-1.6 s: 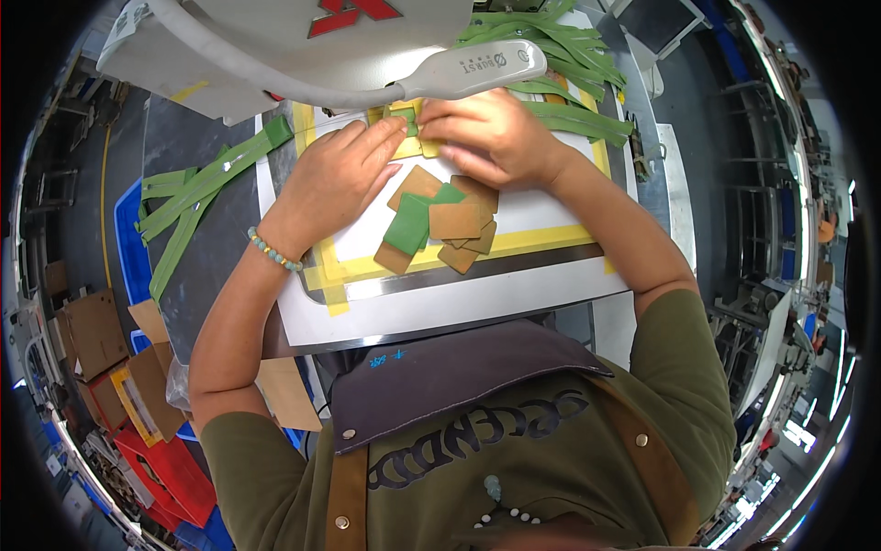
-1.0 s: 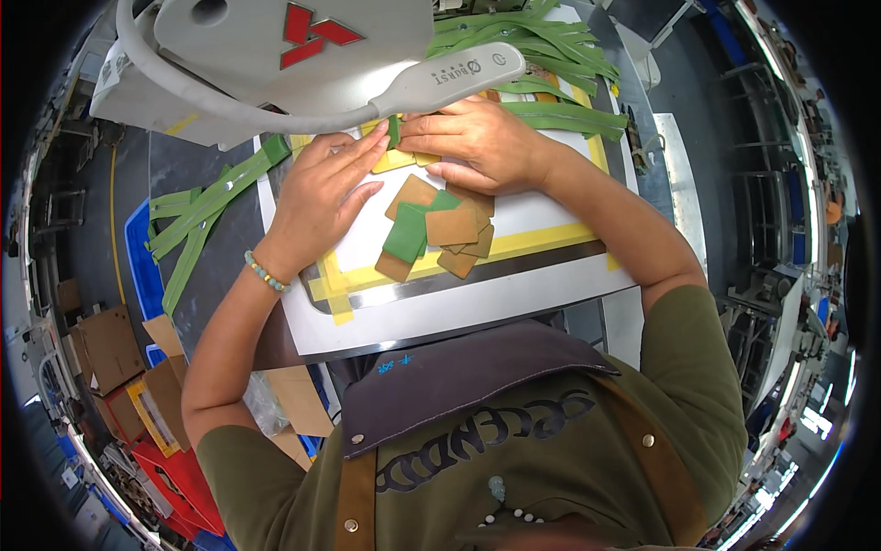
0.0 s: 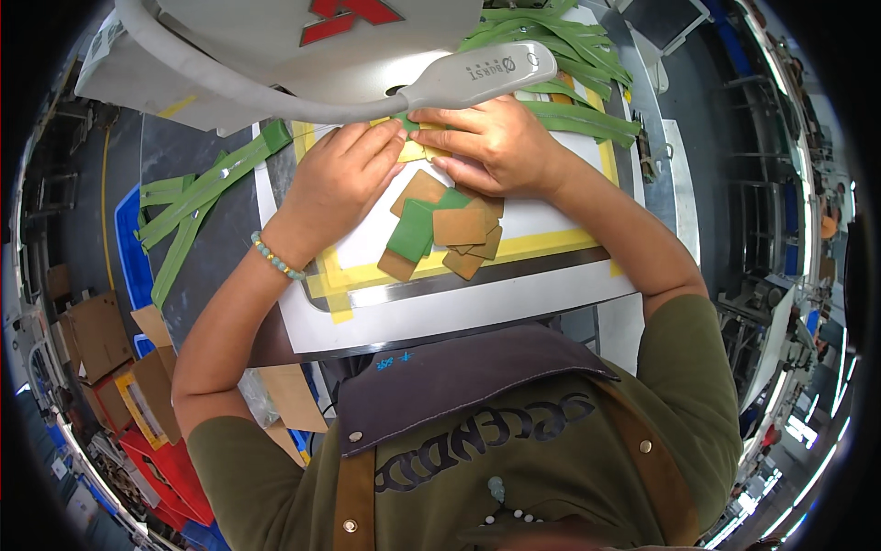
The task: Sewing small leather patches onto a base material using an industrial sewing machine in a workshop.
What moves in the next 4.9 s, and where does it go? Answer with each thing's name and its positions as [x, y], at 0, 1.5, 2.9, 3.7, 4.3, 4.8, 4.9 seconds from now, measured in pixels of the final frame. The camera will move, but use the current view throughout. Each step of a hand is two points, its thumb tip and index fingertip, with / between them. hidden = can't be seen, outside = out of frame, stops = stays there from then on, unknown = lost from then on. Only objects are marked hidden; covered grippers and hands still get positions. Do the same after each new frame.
green zipper strip: [553, 116] [564, 112] [576, 99] [526, 144] [540, 143] [531, 161] [512, 197]
folded green leather patch: [407, 124] [405, 120] [406, 107] [427, 131] [419, 137] [414, 147] [413, 156]
left hand: [394, 169]/[400, 139] [381, 159]/[406, 135] [336, 119]/[333, 102] [394, 147]/[399, 130] [406, 140]/[406, 129] [408, 166]/[399, 134] [408, 186]/[398, 136]
right hand: [441, 162]/[426, 139] [466, 159]/[441, 135] [455, 126]/[439, 104] [492, 146]/[493, 153] [485, 113]/[486, 131] [489, 154]/[497, 165] [473, 204]/[470, 202]

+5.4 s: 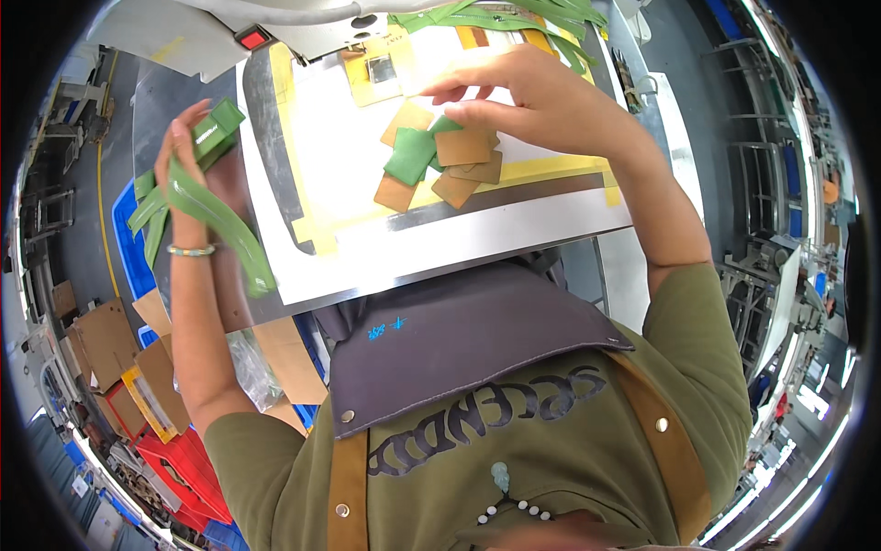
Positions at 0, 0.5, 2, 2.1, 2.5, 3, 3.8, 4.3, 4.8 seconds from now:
green zipper strip: [204, 204] [183, 155] stops
folded green leather patch: [227, 116] [248, 108] stops
green and tan leather patch: [445, 125] [407, 138] [391, 161] [403, 177] [353, 141] [379, 69] [350, 92] [336, 91] [270, 88]
left hand: [178, 123]/[206, 108] [96, 203]/[79, 209] [368, 190]/[393, 172] [370, 197]/[393, 177] [328, 169]/[341, 148] [358, 108]/[378, 83] [337, 106]/[334, 94] [332, 101]/[351, 91] [260, 92]/[281, 89]
right hand: [452, 116]/[426, 102] [434, 169]/[418, 156] [405, 145]/[385, 147] [411, 154]/[407, 151] [426, 86]/[431, 73] [432, 71]/[410, 58] [408, 111]/[376, 78] [419, 92]/[383, 52] [427, 74]/[394, 52]

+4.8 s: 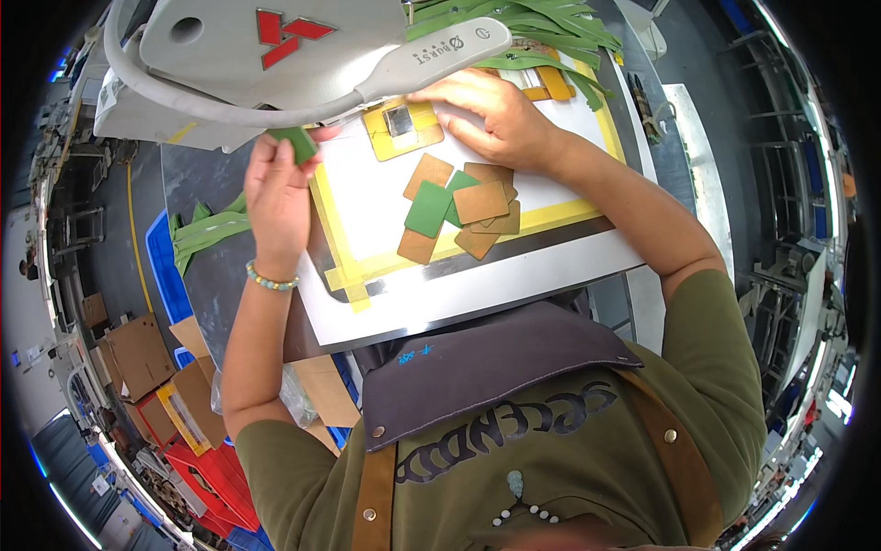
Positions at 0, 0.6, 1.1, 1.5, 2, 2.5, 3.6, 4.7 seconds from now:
green zipper strip: [224, 225] [224, 225] [227, 238] [209, 220] [229, 206] stops
folded green leather patch: [274, 162] [274, 162] [291, 170] [287, 164] [281, 156] stops
green and tan leather patch: [293, 145] [413, 205] [242, 167] [249, 200] [397, 124] [397, 121] [407, 129] [396, 122]
left hand: [285, 147]/[305, 143] [401, 200]/[386, 199] [245, 162]/[260, 167] [242, 195]/[241, 200] [370, 157]/[387, 131] [374, 156]/[391, 130] [376, 153]/[391, 136] [366, 150]/[387, 124]
right hand: [445, 122]/[411, 102] [438, 165]/[400, 146] [433, 161]/[402, 140] [436, 136]/[421, 126] [443, 114]/[431, 110] [440, 127]/[427, 118] [432, 137]/[415, 125] [426, 130]/[416, 114]

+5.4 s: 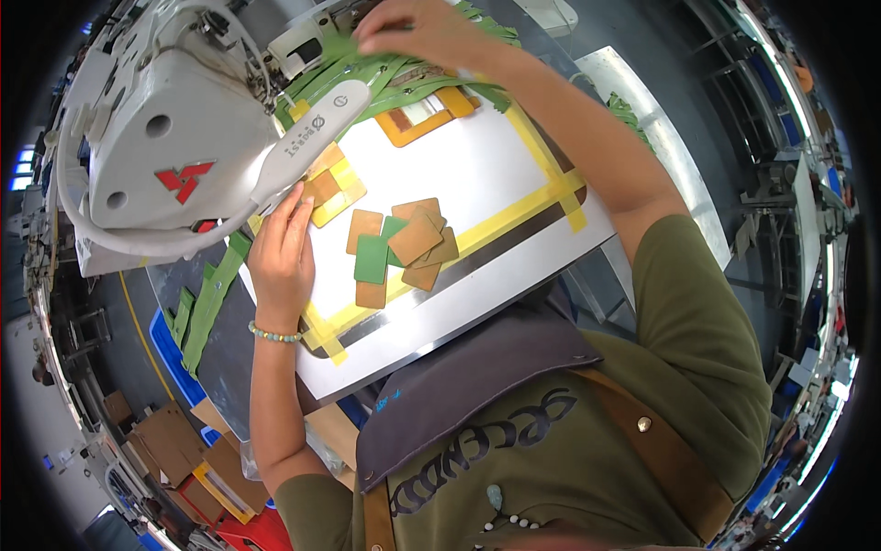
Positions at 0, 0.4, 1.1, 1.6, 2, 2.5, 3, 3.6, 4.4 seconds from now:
green zipper strip: [355, 50] [389, 69] [408, 118] [412, 125] [434, 113] [411, 114] stops
left hand: [300, 224]/[306, 200] [301, 226]/[311, 201] [328, 225]/[306, 205] [325, 215]/[324, 193] [339, 221]/[331, 191] [336, 216]/[328, 192] [333, 213]/[326, 189] [476, 355]/[485, 340] [466, 314]/[459, 306]
right hand: [374, 39]/[368, 40] [388, 69]/[371, 65] [371, 156]/[361, 153] [355, 163]/[342, 164] [358, 166]/[347, 166] [474, 73]/[456, 55] [505, 333]/[480, 326] [477, 302]/[486, 295] [466, 304]/[468, 288]

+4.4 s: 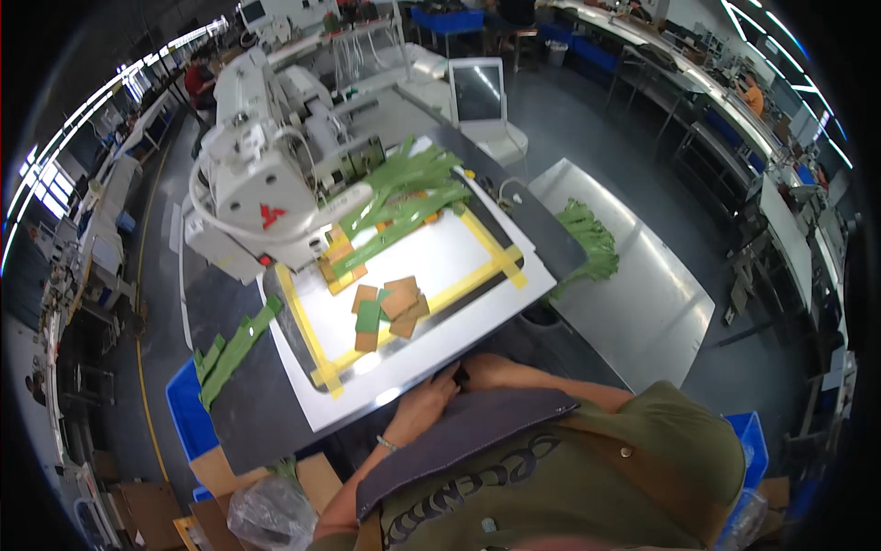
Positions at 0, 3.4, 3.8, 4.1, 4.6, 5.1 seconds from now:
right hand: [456, 389]/[458, 379] [475, 390]/[469, 378] [489, 377]/[481, 368] [489, 379]/[482, 370] [474, 375]/[460, 366] [492, 377]/[485, 371]

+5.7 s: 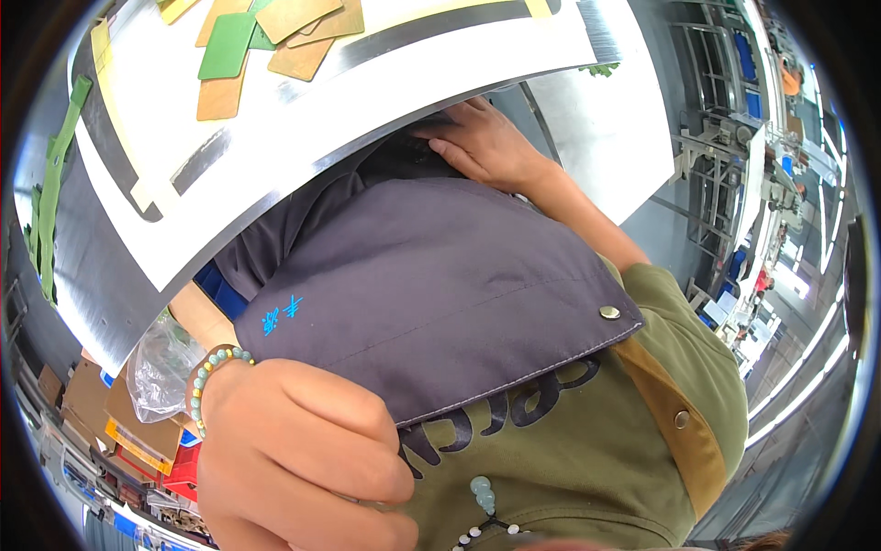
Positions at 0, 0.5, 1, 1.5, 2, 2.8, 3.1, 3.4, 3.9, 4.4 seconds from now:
left hand: [355, 543]/outside [307, 410]/[328, 429] unknown
right hand: [436, 144]/[415, 130] [440, 144]/[422, 127] [430, 151]/[419, 135] [419, 151]/[415, 142] [417, 152]/[417, 134] [415, 145]/[412, 139] [457, 60]/[415, 59] outside outside unknown

